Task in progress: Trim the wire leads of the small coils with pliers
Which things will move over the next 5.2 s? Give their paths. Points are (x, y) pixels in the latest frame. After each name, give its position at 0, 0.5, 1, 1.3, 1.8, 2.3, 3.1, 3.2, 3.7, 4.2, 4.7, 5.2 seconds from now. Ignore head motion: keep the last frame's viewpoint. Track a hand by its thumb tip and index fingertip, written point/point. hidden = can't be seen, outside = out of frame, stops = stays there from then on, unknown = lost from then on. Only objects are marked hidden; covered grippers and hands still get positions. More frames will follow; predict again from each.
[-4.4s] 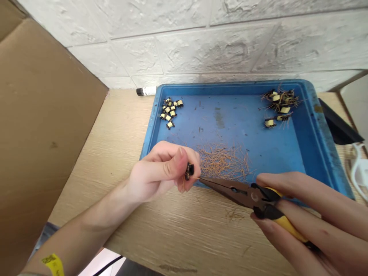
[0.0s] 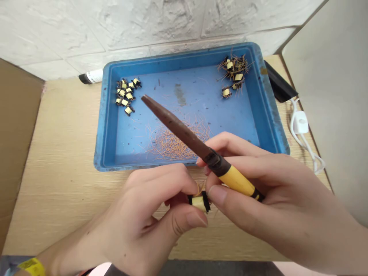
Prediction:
needle-nose pliers with yellow and black handles: (209, 156) (209, 160) (211, 156) (210, 156) (208, 156) (206, 158) (209, 154) (209, 154) (238, 114) (229, 120) (215, 145) (234, 120)
small yellow and black coil with copper leads: (199, 202) (199, 204) (196, 199) (194, 193) (196, 194) (197, 197) (195, 193) (195, 193) (193, 183) (177, 176) (188, 186) (209, 184)
left hand: (212, 218)/(195, 220) (219, 222)/(195, 216) (218, 215)/(191, 210) (218, 208)/(187, 206) (221, 207)/(186, 206) (224, 212)/(194, 211) (224, 209)/(193, 208) (223, 208)/(190, 207) (215, 193)/(193, 196) unknown
right hand: (205, 183)/(221, 211) (207, 191)/(216, 215) (204, 182)/(217, 209) (205, 186)/(218, 211) (208, 188)/(218, 212) (208, 189)/(217, 210) (205, 184)/(216, 208) (205, 184)/(217, 207) (210, 153)/(232, 190) (197, 179)/(203, 177) (197, 189)/(200, 211) (215, 176)/(220, 194)

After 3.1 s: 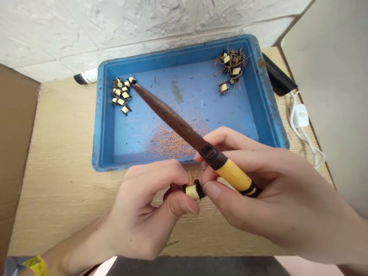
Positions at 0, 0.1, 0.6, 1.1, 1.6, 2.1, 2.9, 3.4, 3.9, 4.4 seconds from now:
needle-nose pliers with yellow and black handles: (206, 150) (207, 150) (234, 108) (225, 114) (211, 141) (229, 114) (222, 115) (222, 114) (217, 119) (216, 121)
small yellow and black coil with copper leads: (193, 190) (193, 190) (190, 180) (172, 173) (185, 183) (205, 180) (189, 180) (186, 174) (188, 184) (188, 196)
left hand: (222, 205)/(191, 205) (221, 204)/(189, 204) (212, 189)/(191, 193) unknown
right hand: (203, 181)/(214, 205) (203, 180)/(215, 203) (206, 149)/(230, 186) (194, 176)/(200, 174) (194, 186)/(198, 208) (211, 173)/(218, 190) (202, 183)/(202, 189) (192, 176)/(193, 179) (195, 174)/(201, 188) (194, 180)/(192, 185)

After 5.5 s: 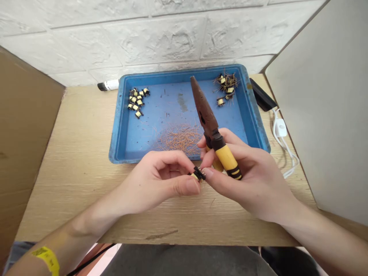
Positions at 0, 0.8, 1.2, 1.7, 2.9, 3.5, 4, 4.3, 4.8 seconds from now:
needle-nose pliers with yellow and black handles: (212, 130) (214, 125) (220, 120) (215, 134) (219, 139) (218, 142) (221, 139) (218, 143) (213, 153)
small yellow and black coil with copper leads: (197, 175) (197, 174) (193, 172) (190, 165) (193, 166) (193, 165) (194, 171) (195, 173) (198, 175)
left hand: (218, 196)/(192, 184) (221, 187)/(194, 189) (215, 188)/(194, 184) (213, 171)/(190, 176) (213, 173)/(197, 178) (204, 172)/(189, 181) (208, 180)/(198, 185) (208, 182)/(197, 193) (220, 183)/(204, 188)
right hand: (197, 169)/(204, 176) (203, 161)/(203, 170) (204, 163)/(209, 171) (188, 174)/(195, 167) (198, 166)/(196, 165) (197, 165)/(198, 171) (201, 167)/(201, 172) (206, 170)/(203, 175) (207, 174)/(211, 183)

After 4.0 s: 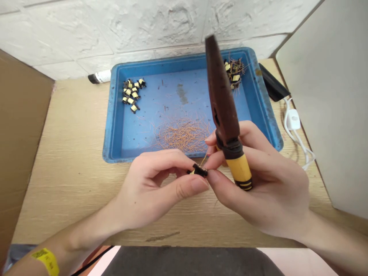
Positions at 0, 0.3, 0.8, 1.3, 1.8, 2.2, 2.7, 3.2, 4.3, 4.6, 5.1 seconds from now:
needle-nose pliers with yellow and black handles: (229, 133) (225, 139) (219, 151) (218, 137) (218, 154) (212, 150) (222, 130) (211, 143) (206, 143) (212, 126) (208, 141)
small yellow and black coil with copper leads: (198, 171) (199, 174) (202, 177) (195, 168) (196, 170) (197, 168) (200, 178) (200, 184) (197, 182) (188, 170) (190, 171)
left hand: (214, 183)/(203, 188) (215, 184)/(202, 197) (231, 188)/(209, 191) (219, 182)/(203, 183) (216, 182)/(205, 183) (216, 178)/(201, 180) (221, 191)/(203, 190) (218, 197)/(209, 192) (214, 196)/(205, 187) (207, 183)/(194, 180) (208, 183)/(195, 179)
right hand: (205, 167)/(206, 173) (211, 169)/(208, 176) (212, 174)/(218, 186) (206, 164)/(209, 176) (208, 169)/(208, 178) (208, 168)/(207, 176) (213, 159)/(214, 169) (208, 169)/(210, 181) (205, 171)/(202, 177) (204, 167)/(203, 172) (202, 167)/(204, 177)

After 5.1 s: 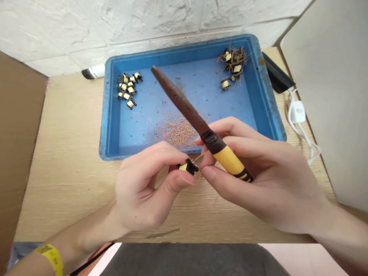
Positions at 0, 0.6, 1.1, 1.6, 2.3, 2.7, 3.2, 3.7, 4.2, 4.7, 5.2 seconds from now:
needle-nose pliers with yellow and black handles: (207, 135) (212, 128) (209, 138) (206, 140) (204, 145) (206, 145) (206, 142) (204, 143) (227, 126) (237, 129) (230, 143)
small yellow and black coil with copper leads: (188, 167) (192, 170) (195, 171) (195, 169) (196, 168) (195, 167) (195, 166) (192, 168) (171, 149) (162, 144) (166, 148)
left hand: (206, 180)/(193, 176) (204, 175)/(202, 180) (199, 173)/(211, 177) (201, 171)/(204, 177) (207, 170)/(210, 176) (201, 168)/(206, 175) (203, 172)/(210, 174) (199, 175)/(209, 173) (175, 157)/(179, 156) (165, 154)/(167, 150) (167, 157)/(169, 155)
right hand: (201, 163)/(203, 174) (204, 159)/(203, 167) (201, 162)/(203, 174) (204, 163)/(203, 173) (206, 165)/(204, 175) (206, 162)/(211, 173) (205, 160)/(207, 166) (203, 161)/(204, 168) (223, 142)/(233, 153) (237, 141)/(251, 149) (231, 152)/(243, 159)

